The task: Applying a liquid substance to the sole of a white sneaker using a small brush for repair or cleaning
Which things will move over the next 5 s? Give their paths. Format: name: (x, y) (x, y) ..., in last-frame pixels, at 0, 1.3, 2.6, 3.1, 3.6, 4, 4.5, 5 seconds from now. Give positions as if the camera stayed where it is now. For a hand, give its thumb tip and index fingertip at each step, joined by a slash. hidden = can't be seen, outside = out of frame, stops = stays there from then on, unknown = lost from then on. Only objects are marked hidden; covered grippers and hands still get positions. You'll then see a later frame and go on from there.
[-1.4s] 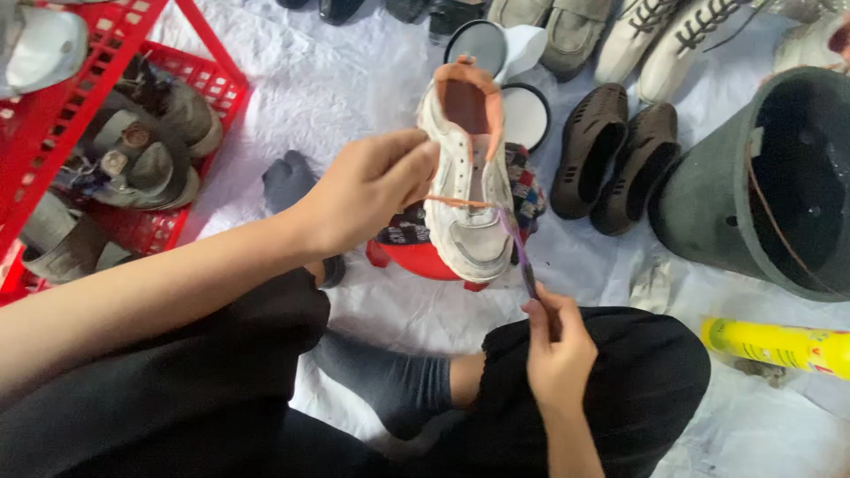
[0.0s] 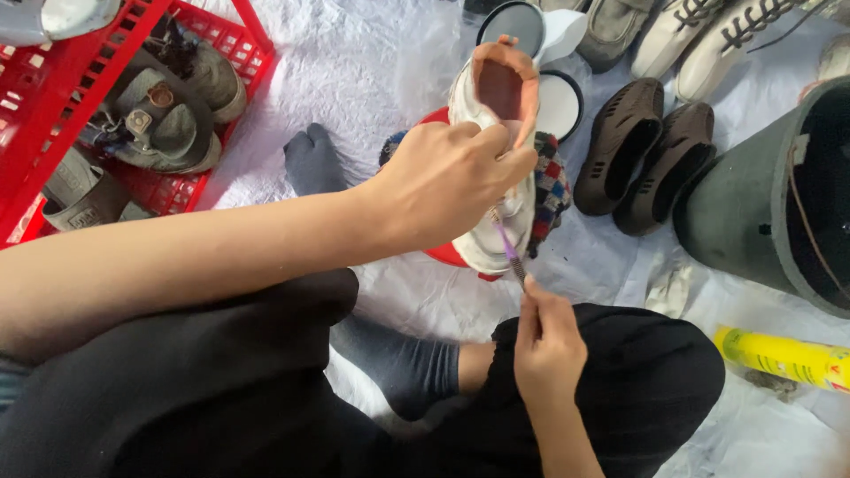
purple toothbrush: (513, 256) (535, 243) (539, 225) (532, 207) (537, 208) (534, 214) (527, 287) (527, 293)
orange shoelace: (495, 210) (457, 197) (458, 204) (460, 202) (457, 203) (459, 203) (466, 199) (475, 188)
left hand: (475, 162)/(498, 169) (395, 207)/(404, 214) (401, 215)/(405, 221) (405, 215)/(405, 223) (407, 212)/(399, 227) (399, 218)/(402, 228) (399, 213)/(405, 221) (417, 180)/(425, 196)
right hand: (529, 299)/(528, 282) (544, 286)/(545, 273) (542, 267)/(541, 258) (538, 250)/(540, 238) (546, 242)/(545, 233) (543, 253)/(543, 241) (535, 328)/(539, 311) (534, 339)/(533, 327)

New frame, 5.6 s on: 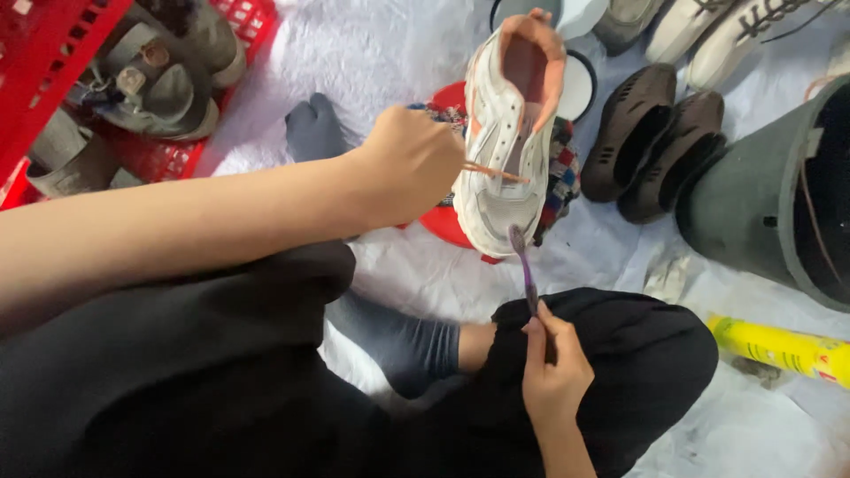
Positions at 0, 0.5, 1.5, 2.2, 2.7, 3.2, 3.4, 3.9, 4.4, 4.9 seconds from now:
purple toothbrush: (529, 279) (523, 292) (499, 235) (503, 259) (486, 259) (466, 215) (473, 174) (471, 209) (474, 225) (481, 243)
orange shoelace: (482, 170) (475, 169) (485, 167) (490, 171) (495, 175) (500, 172) (499, 169) (498, 162) (502, 168) (504, 167)
left hand: (420, 163)/(431, 175) (410, 161)/(418, 171) (414, 165)/(427, 178) (430, 152)/(435, 171) (438, 152)/(448, 174) (446, 146)/(456, 171) (456, 143)/(464, 165) (453, 130)/(462, 154) (464, 137)/(468, 158) (467, 133)/(472, 154)
right hand: (539, 324)/(540, 305) (530, 337)/(533, 319) (525, 277)/(521, 262) (545, 305)/(528, 272) (551, 302)/(525, 278) (528, 235)/(508, 236) (517, 188)/(515, 199) (536, 220)/(518, 220) (526, 259)/(507, 241) (486, 301)/(490, 272)

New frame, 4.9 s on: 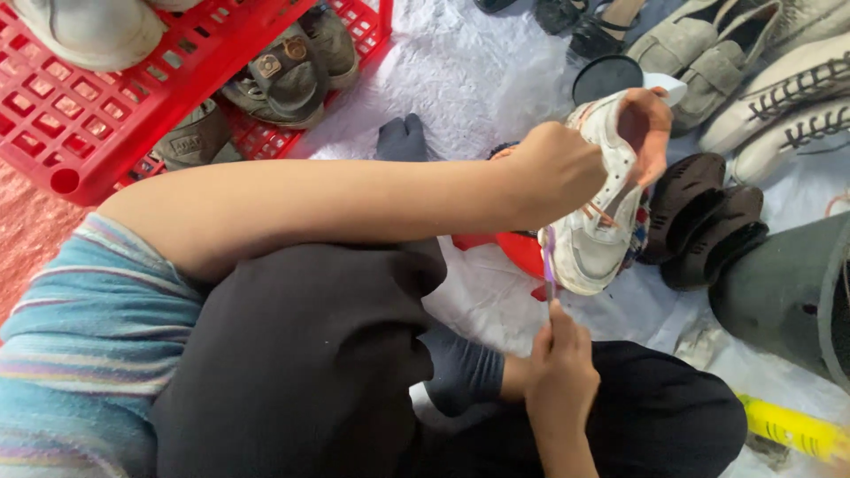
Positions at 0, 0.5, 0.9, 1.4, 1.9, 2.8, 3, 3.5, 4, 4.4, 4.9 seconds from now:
purple toothbrush: (550, 276) (548, 254) (552, 252) (552, 260) (546, 291) (543, 307) (549, 269) (567, 290) (568, 284) (638, 368) (613, 337)
orange shoelace: (595, 211) (589, 208) (594, 210) (589, 211) (591, 217) (589, 223) (590, 220) (576, 213) (571, 214) (573, 215) (566, 211)
left hand: (567, 176)/(566, 194) (545, 178)/(546, 199) (548, 177)/(547, 197) (551, 178)/(549, 202) (561, 186)/(559, 205) (532, 195)/(537, 220) (540, 198)/(540, 218) (516, 192)/(522, 206) (509, 193)/(510, 210) (512, 189)/(513, 209) (506, 185)/(513, 195)
right hand: (546, 332)/(556, 304) (539, 301)/(549, 278) (547, 299)/(555, 277) (545, 318)/(556, 287) (532, 339)/(551, 321) (530, 348)/(542, 341) (539, 306)/(546, 300) (585, 339)/(586, 319) (589, 332)/(591, 314) (667, 418)/(665, 396) (647, 379)/(644, 360)

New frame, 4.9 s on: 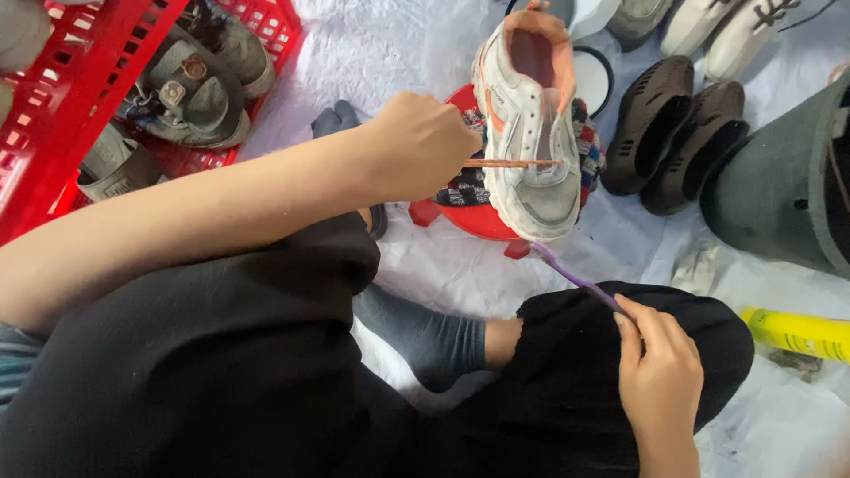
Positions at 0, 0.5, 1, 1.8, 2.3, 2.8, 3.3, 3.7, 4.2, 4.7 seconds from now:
purple toothbrush: (582, 283) (570, 277) (579, 275) (544, 242) (585, 273) (564, 261) (565, 263) (579, 274) (687, 316) (535, 278)
orange shoelace: (497, 163) (502, 165) (509, 168) (510, 166) (511, 165) (514, 169) (520, 171) (519, 171) (520, 173) (489, 139)
left hand: (428, 152)/(437, 160) (428, 154)/(441, 172) (436, 158)/(446, 172) (438, 159)/(448, 170) (437, 161)/(448, 169) (440, 167)/(454, 179) (431, 173)/(448, 182) (432, 170)/(451, 183) (434, 169)/(451, 179) (445, 103)/(430, 111)
right hand: (623, 319)/(618, 299) (611, 316)/(606, 298) (618, 309)/(615, 293) (578, 274)/(575, 258) (617, 305)/(616, 290) (598, 294)/(598, 281) (595, 294)/(596, 282) (604, 304)/(603, 290) (707, 356)/(708, 342) (545, 315)/(539, 307)

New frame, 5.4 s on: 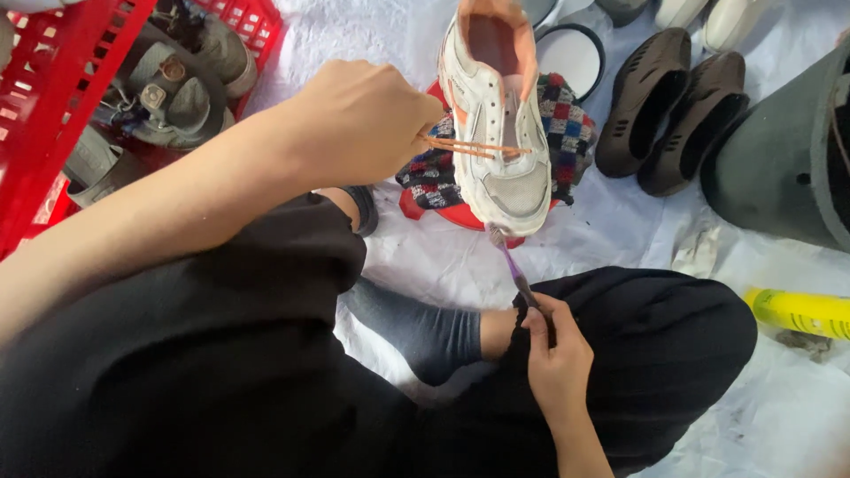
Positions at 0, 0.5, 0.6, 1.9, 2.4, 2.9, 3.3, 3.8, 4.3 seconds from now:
purple toothbrush: (518, 276) (521, 280) (528, 275) (518, 231) (504, 215) (498, 210) (512, 239) (565, 262) (552, 250)
orange shoelace: (458, 146) (455, 151) (454, 152) (455, 155) (457, 158) (455, 158) (454, 160) (456, 160) (449, 163)
left hand: (415, 129)/(394, 137) (409, 141)/(389, 147) (415, 146)/(396, 147) (408, 144)/(391, 147) (407, 148)/(397, 154) (397, 156)/(396, 161) (381, 151)/(388, 165) (394, 164)/(396, 165) (388, 160)/(378, 172)
right hand: (536, 312)/(530, 299) (535, 317)/(531, 302) (541, 314)/(537, 298) (548, 272)/(541, 254) (541, 261)/(537, 239) (529, 258)/(531, 238) (544, 286)/(542, 266) (573, 304)/(574, 290) (560, 296)/(553, 285)

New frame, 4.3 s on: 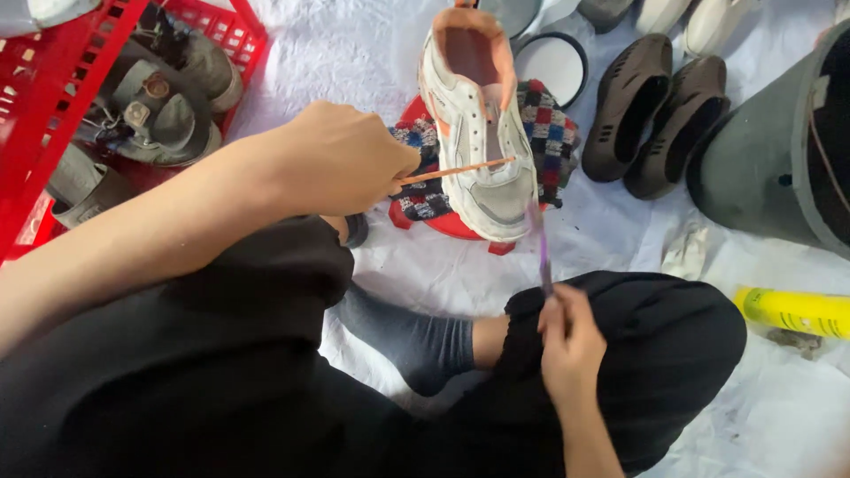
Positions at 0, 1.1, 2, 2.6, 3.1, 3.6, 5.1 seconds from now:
purple toothbrush: (545, 256) (531, 251) (528, 266) (528, 278) (536, 239) (528, 247) (758, 284)
orange shoelace: (438, 174) (440, 174) (438, 172) (439, 162) (436, 169) (434, 166) (367, 218)
left hand: (377, 173)/(367, 185) (389, 180)/(371, 183) (358, 227)/(366, 178) (386, 164)/(370, 166) (354, 238)/(366, 174) (350, 207)/(371, 168) (363, 367)/(330, 337)
right hand: (553, 302)/(547, 291) (536, 298)/(538, 280) (532, 316)/(530, 294) (534, 320)/(526, 300) (543, 289)/(544, 270) (532, 299)/(534, 282) (716, 322)/(692, 320)

